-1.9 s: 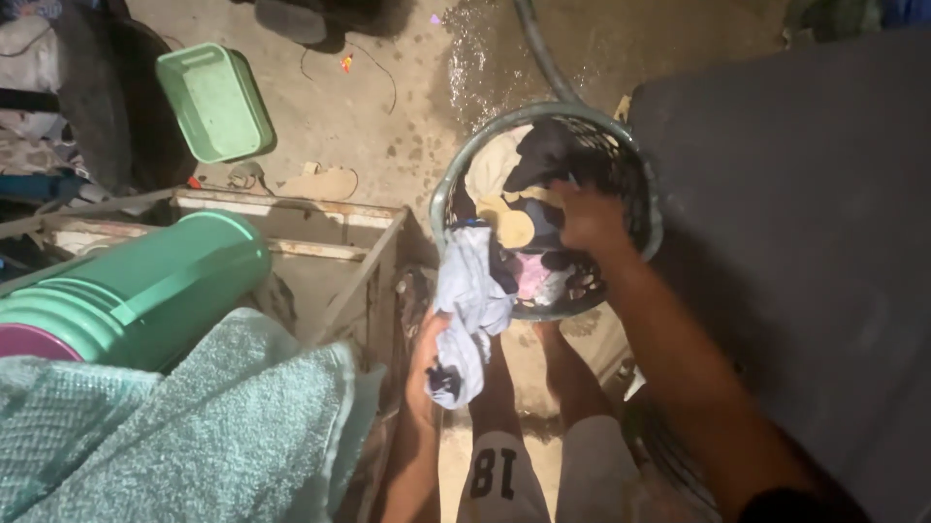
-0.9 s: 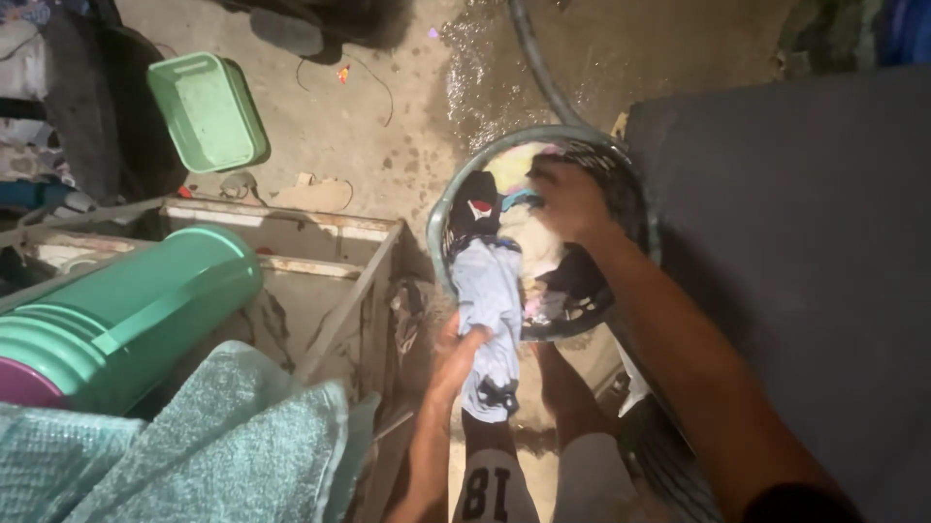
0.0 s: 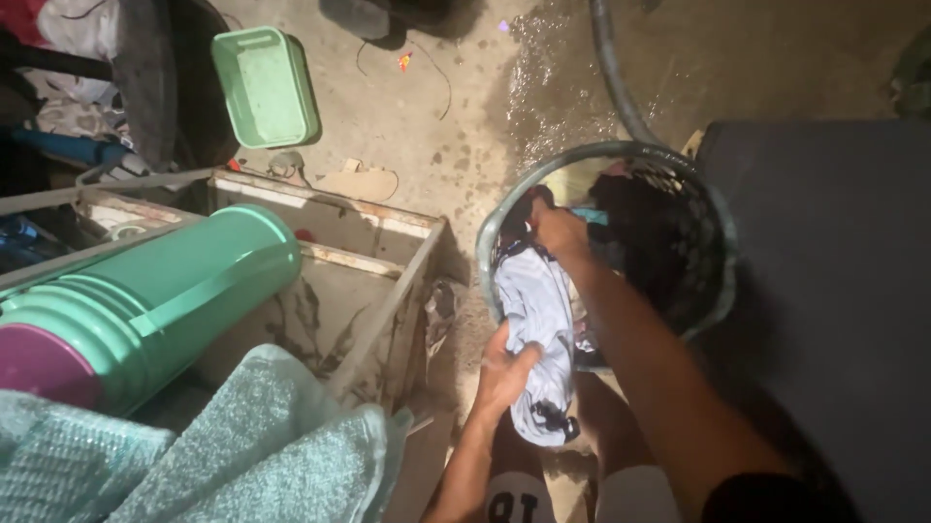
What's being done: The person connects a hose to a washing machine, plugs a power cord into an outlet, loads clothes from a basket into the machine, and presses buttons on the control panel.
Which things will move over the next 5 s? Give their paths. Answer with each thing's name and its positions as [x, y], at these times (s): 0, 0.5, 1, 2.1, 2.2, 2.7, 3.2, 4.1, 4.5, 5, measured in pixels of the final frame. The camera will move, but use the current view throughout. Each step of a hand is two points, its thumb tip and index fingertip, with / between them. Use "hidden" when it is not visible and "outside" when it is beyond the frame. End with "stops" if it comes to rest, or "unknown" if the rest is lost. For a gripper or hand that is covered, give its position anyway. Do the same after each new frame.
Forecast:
pale blue garment with dark trim: [538, 337] [551, 308] [556, 285] outside hidden hidden outside hidden hidden hidden
black garment: [636, 218] [643, 196] [632, 216] outside hidden hidden outside hidden hidden hidden
left hand: [533, 347]/[531, 319] [557, 317]/[529, 294] [570, 303]/[538, 275] outside unknown
right hand: [537, 235]/[534, 217] [583, 262]/[624, 192] [597, 272]/[612, 272] outside unknown

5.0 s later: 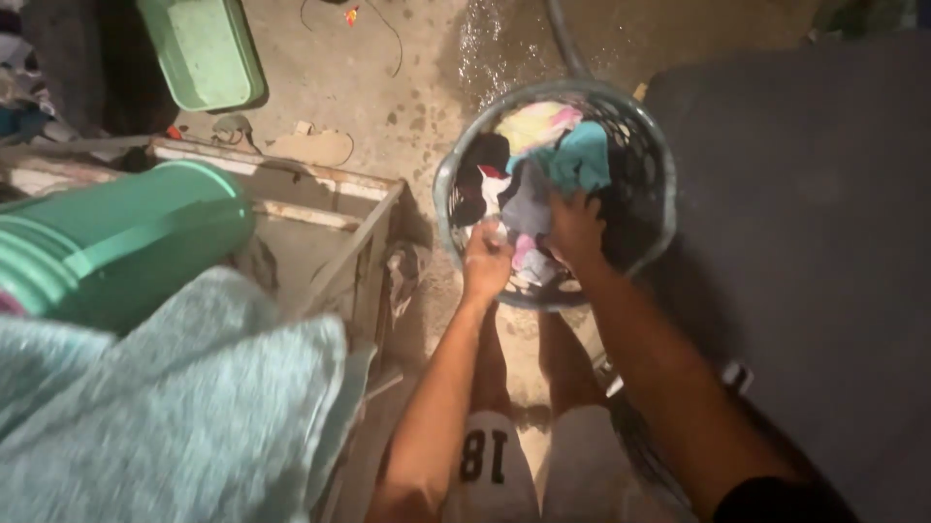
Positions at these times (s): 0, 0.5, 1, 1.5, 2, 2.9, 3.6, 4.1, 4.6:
yellow and pink cloth: [537, 125] [537, 125] [537, 125] [537, 125] [539, 203] [542, 210] [577, 274] [569, 271] [549, 258]
gray cloth: [527, 200] [490, 228] [515, 197] [541, 223] [498, 266] [498, 266] [498, 266] [498, 266] hidden
turquoise cloth: [576, 157] [576, 157] [552, 155] [601, 186] [601, 186] [601, 186] [601, 186] [601, 186] hidden
round gray laundry basket: [556, 193] [556, 193] [556, 193] [556, 193] [556, 193] [556, 193] [564, 217] [576, 235] [572, 221]
left hand: [508, 246]/[494, 226] [487, 227]/[488, 221] [524, 235]/[499, 203] [547, 220]/[500, 191] [553, 221]/[533, 172] [543, 248]/[536, 202] [569, 307]/[566, 264] [569, 303]/[558, 260] [552, 278]/[549, 259]
right hand: [546, 240]/[551, 193] [496, 255]/[506, 226] [559, 187]/[576, 153] [566, 189]/[571, 178] [555, 218]/[559, 215] [550, 202]/[550, 178] [520, 146]/[519, 144] [517, 153]/[515, 144] [526, 153]/[520, 129]

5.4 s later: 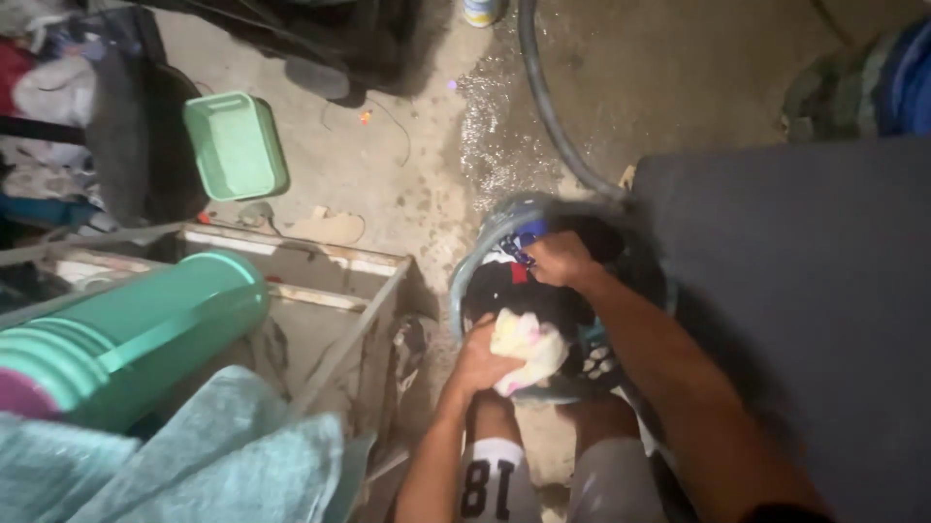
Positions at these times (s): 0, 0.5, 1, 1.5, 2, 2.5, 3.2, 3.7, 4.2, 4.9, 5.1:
yellow and pink cloth: [528, 349] [520, 319] [508, 366] [515, 384] outside hidden outside outside outside hidden hidden
blue and white garment: [524, 243] [542, 225] [559, 284] [573, 333] [660, 419] hidden outside outside stops
left hand: [521, 355]/[520, 328] [517, 328]/[511, 301] [501, 372]/[514, 354] [510, 393]/[518, 368] outside/[606, 511] unknown
right hand: [533, 268]/[531, 258] [562, 284]/[568, 260] [568, 387]/[579, 372] [585, 436]/[588, 424] outside unknown

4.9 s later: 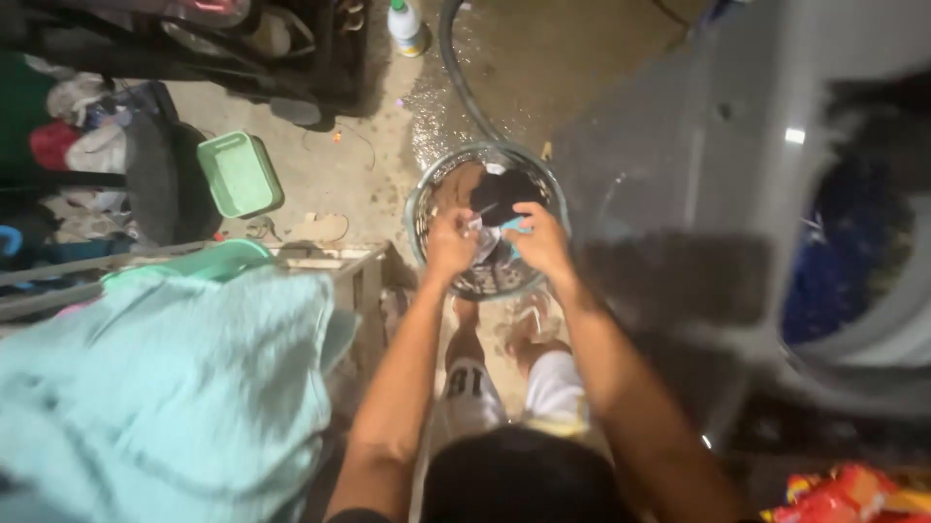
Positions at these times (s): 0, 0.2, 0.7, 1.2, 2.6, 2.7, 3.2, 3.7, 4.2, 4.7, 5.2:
bunch of brown and black clothes: [483, 192] [483, 192] [481, 201] [472, 240] [487, 308] [488, 324] outside outside [834, 250] [871, 257] outside
white and striped clothes: [495, 169] [495, 169] [495, 169] [481, 182] [520, 244] [525, 242] outside outside outside outside [909, 340]
left hand: [474, 231]/[463, 212] [467, 220]/[443, 201] [479, 240]/[468, 214] [483, 290]/[480, 275] [492, 364]/[498, 333] [482, 376]/[500, 333] outside unknown
right hand: [504, 234]/[515, 210] [499, 211]/[506, 190] [497, 228]/[498, 212] [473, 212]/[473, 210] [523, 263]/[540, 245] [530, 273]/[545, 254] outside outside outside outside outside/[929, 329]

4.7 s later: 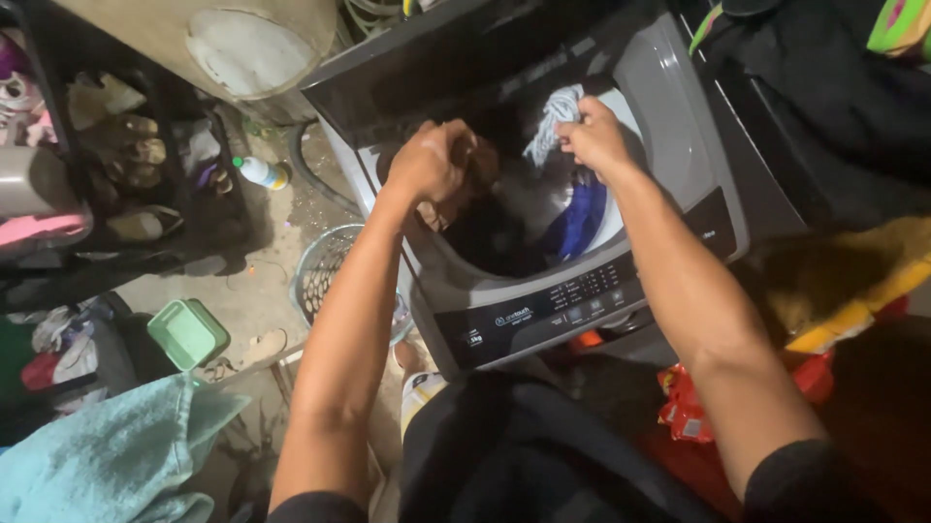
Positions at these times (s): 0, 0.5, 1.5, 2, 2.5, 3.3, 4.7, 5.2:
bunch of brown and black clothes: [465, 186] [502, 139] [483, 188] [469, 183] [462, 194] [513, 212] stops
white and striped clothes: [557, 122] [566, 222] [546, 210] [550, 197] [531, 180] stops
round gray laundry basket: [349, 285] [349, 285] [349, 285] [349, 285] [349, 285] [349, 285] [378, 277] [386, 281]
left hand: [462, 153]/[469, 138] [495, 132]/[501, 107] [527, 205]/[532, 186] [535, 192]/[540, 180] [498, 215]/[502, 197] [489, 244]/[496, 225] [338, 331]/[325, 327] [340, 334]/[327, 330]
right hand: [560, 121]/[567, 114] [572, 211]/[565, 209] [640, 171]/[642, 164] [634, 172]/[638, 162] [636, 173]/[638, 166] [630, 158]/[637, 160] [390, 297]/[382, 286] [380, 282]/[376, 265]

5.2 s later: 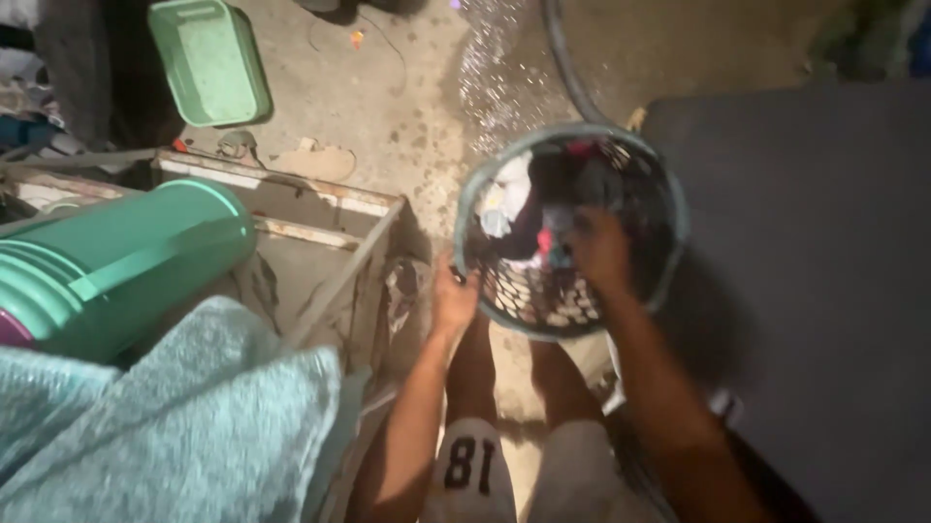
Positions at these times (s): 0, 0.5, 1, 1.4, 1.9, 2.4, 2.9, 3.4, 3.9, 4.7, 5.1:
left hand: [473, 270]/[454, 245] [517, 333]/[501, 296] outside outside unknown
right hand: [570, 234]/[581, 207] [598, 339]/[606, 321] outside outside outside outside outside outside outside outside outside

